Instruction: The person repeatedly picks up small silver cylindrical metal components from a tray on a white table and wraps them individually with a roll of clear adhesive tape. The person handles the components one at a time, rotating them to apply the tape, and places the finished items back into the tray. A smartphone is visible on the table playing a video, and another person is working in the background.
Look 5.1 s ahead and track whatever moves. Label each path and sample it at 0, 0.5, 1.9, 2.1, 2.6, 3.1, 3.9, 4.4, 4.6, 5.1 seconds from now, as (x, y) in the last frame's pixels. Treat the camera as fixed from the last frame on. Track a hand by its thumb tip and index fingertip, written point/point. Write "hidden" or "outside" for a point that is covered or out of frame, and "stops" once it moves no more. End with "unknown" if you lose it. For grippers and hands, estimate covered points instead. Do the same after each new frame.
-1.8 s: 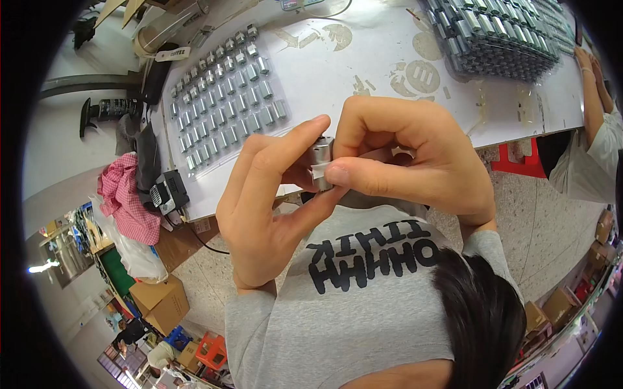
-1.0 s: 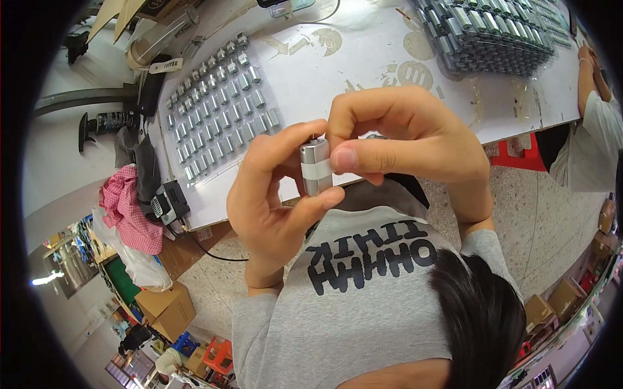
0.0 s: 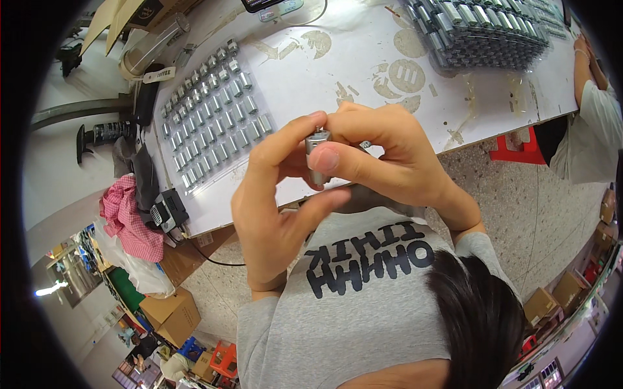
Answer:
small silver metal motor: (318, 156) (304, 161) (229, 144) (177, 159) (172, 183) (187, 212) (166, 265) (202, 224) (219, 177) (270, 184)
roll of adhesive tape: (365, 146) (388, 159) (556, 137) (535, 111) (543, 128) (526, 105) (543, 127) (522, 97) stops
left hand: (348, 173)/(311, 118) (335, 188)/(301, 130) (218, 163)/(231, 128) (168, 179)/(180, 140) (160, 193)/(165, 165) (208, 238)/(179, 182) (190, 298)/(151, 231) (221, 248)/(179, 194) (245, 199)/(206, 151) (300, 193)/(264, 161)
right hand: (316, 166)/(334, 171) (342, 196)/(358, 185) (562, 131)/(561, 130) (526, 102)/(518, 103) (559, 135)/(552, 130) (539, 107)/(541, 101) (558, 120)/(557, 110) (549, 96)/(556, 80) outside outside

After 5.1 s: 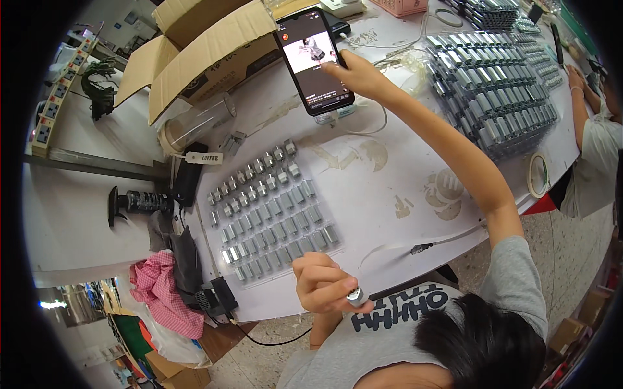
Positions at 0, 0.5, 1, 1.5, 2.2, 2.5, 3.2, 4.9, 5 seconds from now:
small silver metal motor: (356, 297) (347, 254) (405, 309) (404, 316) (391, 318) (389, 315) (413, 305) (430, 320) (427, 317)
left hand: (381, 301)/(351, 279) (366, 255)/(342, 236) (424, 312)/(396, 305) (427, 329)/(380, 309) (398, 356)/(360, 286) (391, 351)/(360, 282) (409, 323)/(401, 273) (434, 334)/(413, 296) (446, 324)/(420, 298)
right hand: (324, 70)/(333, 65) (365, 255)/(357, 227) (427, 319)/(424, 308) (429, 320)/(427, 311) (413, 319)/(417, 309) (410, 319)/(415, 308) (416, 309)/(422, 294) (445, 320)/(443, 313) (442, 313)/(443, 310)

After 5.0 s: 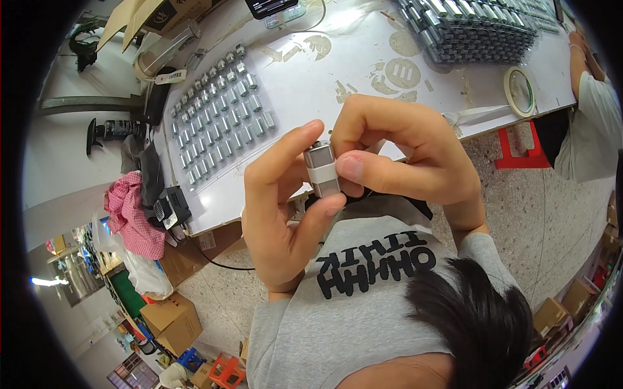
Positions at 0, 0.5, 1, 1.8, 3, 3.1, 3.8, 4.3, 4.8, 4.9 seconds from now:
small silver metal motor: (322, 170) (334, 197) (353, 181) (327, 177) (310, 145) (311, 146) (326, 140) (326, 161) (325, 143) (327, 139)
left hand: (361, 195)/(301, 128) (373, 245)/(314, 157) (367, 251)/(330, 127) (362, 201)/(312, 147) (327, 151)/(310, 107) (325, 153)/(308, 109) (339, 160)/(312, 118) (325, 157)/(329, 143) (320, 141)/(334, 132) (319, 137)/(335, 129)
right hand: (348, 168)/(354, 168) (356, 203)/(355, 189) (363, 191)/(363, 188) (354, 172)/(366, 178) (340, 153)/(345, 142) (340, 153)/(346, 144) (347, 154)/(352, 139) (343, 168)/(338, 160) (334, 164)/(327, 156) (328, 170)/(320, 164)

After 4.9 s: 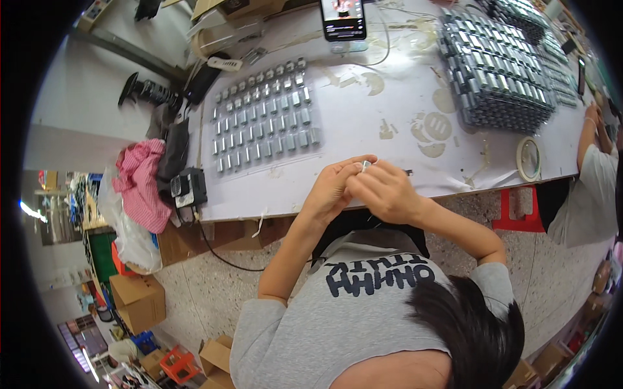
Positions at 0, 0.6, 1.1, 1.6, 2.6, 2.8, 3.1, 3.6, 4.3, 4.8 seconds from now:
small silver metal motor: (365, 166) (241, 142) (264, 145) (213, 121) (213, 116) (214, 114) (216, 114) (221, 112) (231, 109) (231, 109)
small silver metal motor: (215, 114) (215, 114) (215, 114) hidden hidden hidden (211, 115) (209, 117) (356, 159) (368, 192)
left hand: (358, 163)/(371, 159) (245, 144)/(241, 129) (273, 145)/(259, 135) (213, 120)/(210, 115) (217, 115)/(211, 108) (216, 118)/(211, 112) (215, 116)/(210, 110) (209, 115)/(202, 110) (367, 177)/(352, 128) (379, 209)/(367, 159)
right hand: (361, 193)/(357, 185) (391, 131)/(393, 129) (398, 132)/(400, 128) (400, 131)/(400, 128) (408, 131)/(408, 129) (406, 130)/(407, 129) (403, 129)/(404, 127) (397, 129)/(396, 125) (392, 189)/(392, 182) (382, 205)/(396, 202)

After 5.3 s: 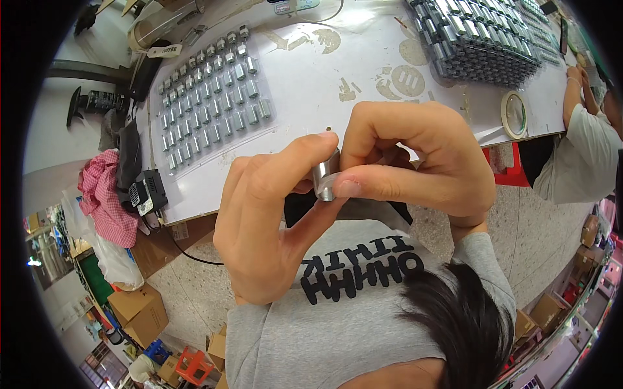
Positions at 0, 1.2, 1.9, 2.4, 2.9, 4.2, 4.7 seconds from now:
small silver metal motor: (326, 173) (326, 191) (308, 156) (325, 169) (337, 143) (380, 163) (372, 153)
left hand: (339, 185)/(319, 137) (360, 227)/(308, 149) (340, 182)/(293, 127) (330, 220)/(310, 128) (333, 158)/(324, 106) (368, 191)/(367, 119) (362, 176)/(362, 130)
right hand: (340, 191)/(366, 180) (342, 183)/(356, 166) (353, 156)/(361, 149) (345, 167)/(355, 162) (341, 155)/(353, 145) (368, 160)/(386, 159) (367, 159)/(389, 162)

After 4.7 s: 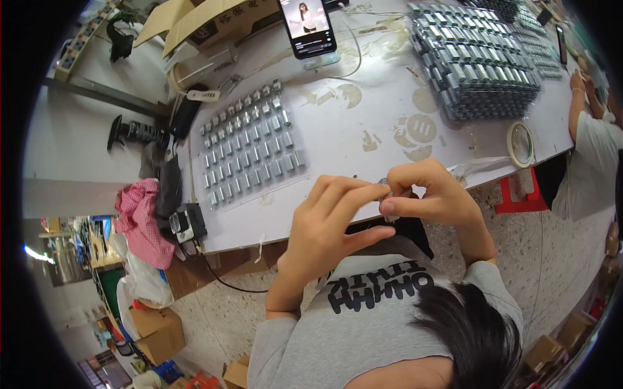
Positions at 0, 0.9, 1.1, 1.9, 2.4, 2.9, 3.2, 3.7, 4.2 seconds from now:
small silver metal motor: (387, 199) (402, 169) (400, 192) (377, 206) (370, 200) (369, 205) (366, 214) (379, 205) (390, 192)
left hand: (380, 218)/(378, 183) (360, 137)/(355, 92) (389, 209)/(394, 168) (388, 223)/(380, 181) (377, 213)/(368, 176) (385, 226)/(362, 182) (387, 239)/(356, 190) (392, 241)/(368, 166) (396, 205)/(391, 163)
right hand: (384, 204)/(402, 205) (397, 168)/(404, 179) (394, 190)/(409, 192) (397, 206)/(399, 207) (399, 210)/(406, 207) (398, 207)/(405, 206) (391, 207)/(397, 207) (388, 205)/(387, 204) (390, 192)/(403, 191)

